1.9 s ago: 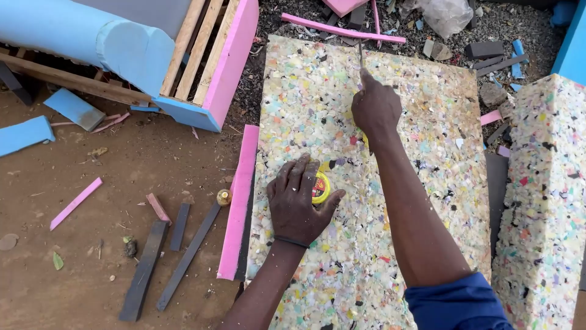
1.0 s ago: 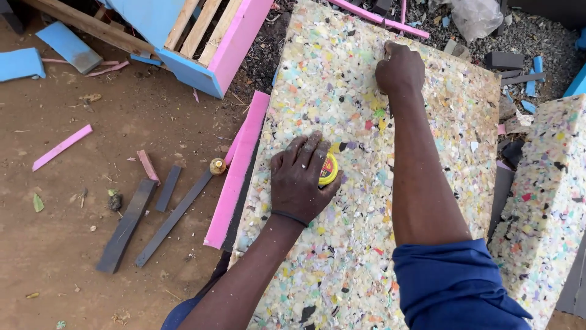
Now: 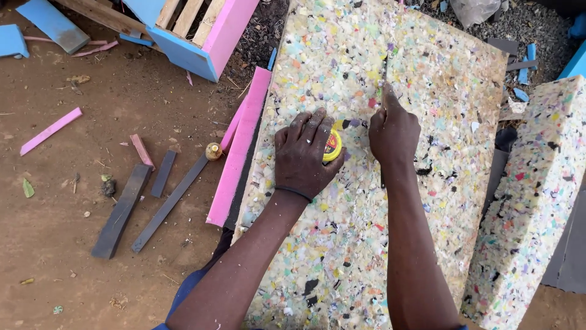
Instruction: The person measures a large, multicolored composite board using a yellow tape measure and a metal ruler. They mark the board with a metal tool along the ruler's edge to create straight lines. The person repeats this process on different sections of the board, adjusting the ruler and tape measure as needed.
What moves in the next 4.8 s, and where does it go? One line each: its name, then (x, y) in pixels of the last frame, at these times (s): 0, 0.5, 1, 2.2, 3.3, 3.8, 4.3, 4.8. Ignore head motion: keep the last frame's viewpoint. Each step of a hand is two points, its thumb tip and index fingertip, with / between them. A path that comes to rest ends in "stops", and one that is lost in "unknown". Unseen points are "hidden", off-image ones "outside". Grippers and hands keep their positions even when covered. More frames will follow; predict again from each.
thin metal hacksaw blade: (385, 101) (381, 120) (379, 107) (446, 177) (448, 216) (464, 227) (377, 158) (368, 177)
left hand: (341, 147)/(331, 119) (341, 148)/(329, 120) (342, 148)/(328, 118) (399, 280)/(375, 249) outside/(376, 315) (363, 133)/(372, 123) (345, 156)/(324, 105) (336, 171)/(302, 125)
right hand: (382, 113)/(386, 92) (376, 124)/(379, 99) (375, 102)/(383, 78) (437, 191)/(467, 158) (445, 218)/(476, 192) (460, 232)/(493, 209) (369, 179)/(375, 152) (364, 203)/(367, 175)

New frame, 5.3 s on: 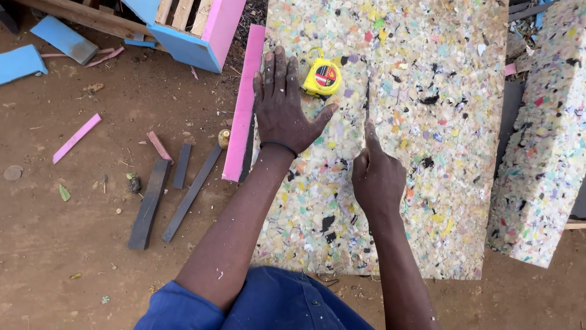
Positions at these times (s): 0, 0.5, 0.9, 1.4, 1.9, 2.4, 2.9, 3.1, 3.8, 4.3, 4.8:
thin metal hacksaw blade: (368, 124) (364, 136) (368, 95) (361, 149) (359, 194) (358, 211) (353, 201) (351, 213) (352, 225) (347, 251) (344, 256)
left hand: (337, 103)/(294, 55) (334, 104)/(293, 56) (335, 104)/(292, 54) (334, 106)/(293, 55) (337, 110)/(291, 53) (333, 170)/(284, 120) (338, 168)/(286, 116) (333, 165)/(284, 116) stops
right hand: (366, 155)/(369, 121) (362, 159)/(365, 127) (368, 113)/(367, 90) (363, 167)/(366, 134) (358, 228)/(363, 196) (356, 246)/(358, 218) (347, 232)/(346, 206) (344, 250)/(352, 223) (348, 256)/(354, 229) (345, 287)/(350, 259) (338, 288)/(346, 261)

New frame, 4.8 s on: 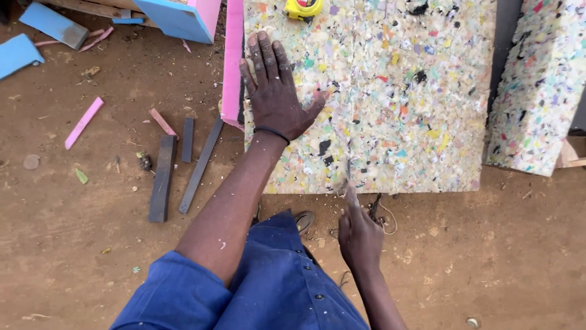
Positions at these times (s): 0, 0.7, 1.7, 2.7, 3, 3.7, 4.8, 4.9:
yellow tape measure: (303, 7) (303, 7) (303, 7) (309, 7) (319, 15) (276, 161) (253, 202) (250, 197)
thin metal hacksaw blade: (349, 183) (351, 216) (452, 235) (350, 116) (388, 116) (338, 147) (383, 167) (363, 161)
left hand: (328, 88)/(277, 40) (331, 86)/(280, 42) (328, 95)/(279, 45) (308, 37)/outside (334, 34)/outside (286, 151)/(284, 145) (270, 205)/(267, 197) (264, 197)/(261, 191)
right hand: (346, 213)/(351, 187) (350, 249)/(348, 230) (423, 255)/(468, 249) (346, 131)/(344, 159) (332, 136)/(343, 150) (293, 184)/(295, 178) (348, 200)/(353, 189) (346, 190)/(359, 183)

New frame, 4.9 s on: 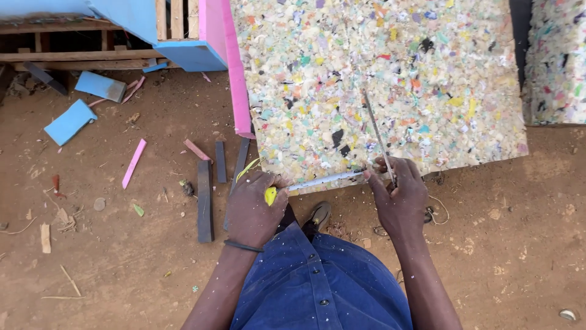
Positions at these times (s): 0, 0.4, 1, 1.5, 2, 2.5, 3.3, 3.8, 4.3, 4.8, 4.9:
yellow tape measure: (271, 194) (273, 187) (282, 194) (282, 193) (248, 193) (247, 190) (244, 191) (239, 187) (245, 185) stops
thin metal hacksaw blade: (379, 139) (384, 158) (405, 155) (399, 141) (385, 125) (393, 128) (336, 222) (332, 220) (326, 211) (328, 213) (329, 222)
left hand: (284, 192)/(280, 187) (283, 182)/(284, 177) (290, 190)/(291, 188) (293, 188)/(293, 185) (267, 188)/(263, 185) (262, 187)/(264, 185) (256, 189)/(260, 186) (257, 184)/(261, 181) (264, 178)/(269, 174) stops
right hand: (367, 173)/(380, 163) (352, 185)/(358, 182) (369, 181)/(377, 171) (371, 169)/(377, 167) (374, 166)/(374, 161) (371, 166)/(373, 161) (335, 243)/(342, 243) (331, 236)/(334, 242) (324, 214)/(328, 220) (326, 219)/(329, 227) (327, 227)/(330, 232)

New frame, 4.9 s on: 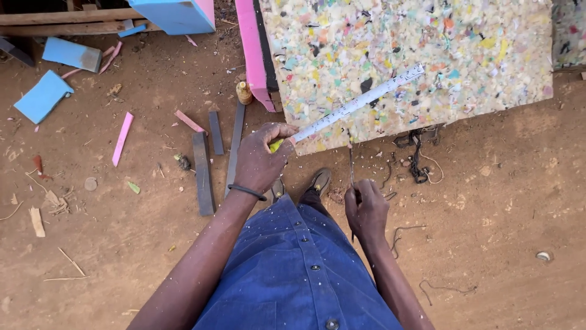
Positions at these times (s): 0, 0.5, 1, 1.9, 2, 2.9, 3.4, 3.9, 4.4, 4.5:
yellow tape measure: (276, 145) (273, 146) (276, 156) (307, 172) (307, 173) (307, 172) (305, 176) (249, 116) outside outside
thin metal hacksaw blade: (352, 183) (350, 173) (350, 158) (347, 157) (345, 142) (345, 168) (354, 186) (483, 157) outside outside
left hand: (291, 142)/(296, 136) (289, 141)/(294, 135) (277, 134)/(280, 136) (327, 145)/(293, 155) (327, 144)/(298, 149) (325, 143)/(299, 148) (325, 149)/(310, 147) (275, 105)/(277, 99) outside outside
right hand: (350, 188)/(353, 193) (349, 180)/(352, 186) (351, 174)/(353, 174) (346, 178)/(343, 176) (345, 163)/(342, 163) (342, 183)/(342, 182) (351, 201)/(349, 204) (443, 165)/(430, 165) (297, 12)/(294, 18) outside

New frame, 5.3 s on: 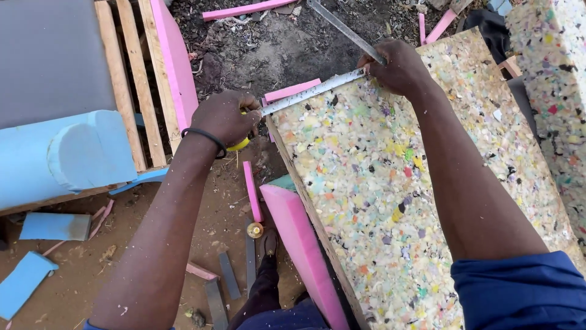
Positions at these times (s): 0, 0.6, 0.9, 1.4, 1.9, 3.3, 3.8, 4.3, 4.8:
yellow tape measure: (238, 140) (252, 140) (254, 138) hidden hidden hidden hidden (315, 247) (321, 191)
thin metal hacksaw blade: (348, 32) (347, 33) (352, 31) (355, 31) (377, 107) (344, 133) (347, 141) (417, 219) (388, 239)
left hand: (255, 116)/(260, 123) (262, 116)/(254, 126) (257, 116)/(258, 125) (260, 113)/(268, 117) (267, 110)/(265, 119) (279, 107)/(282, 109) (280, 102)/(283, 107) (351, 226)/(344, 244) (327, 220)/(344, 169)
right hand: (369, 67)/(360, 64) (364, 67)/(361, 72) (365, 66)/(360, 69) (366, 67)/(362, 67) (398, 129)/(390, 115) (355, 147)/(338, 127) (374, 170)/(352, 144) (392, 226)/(390, 199) (391, 268)/(383, 264)

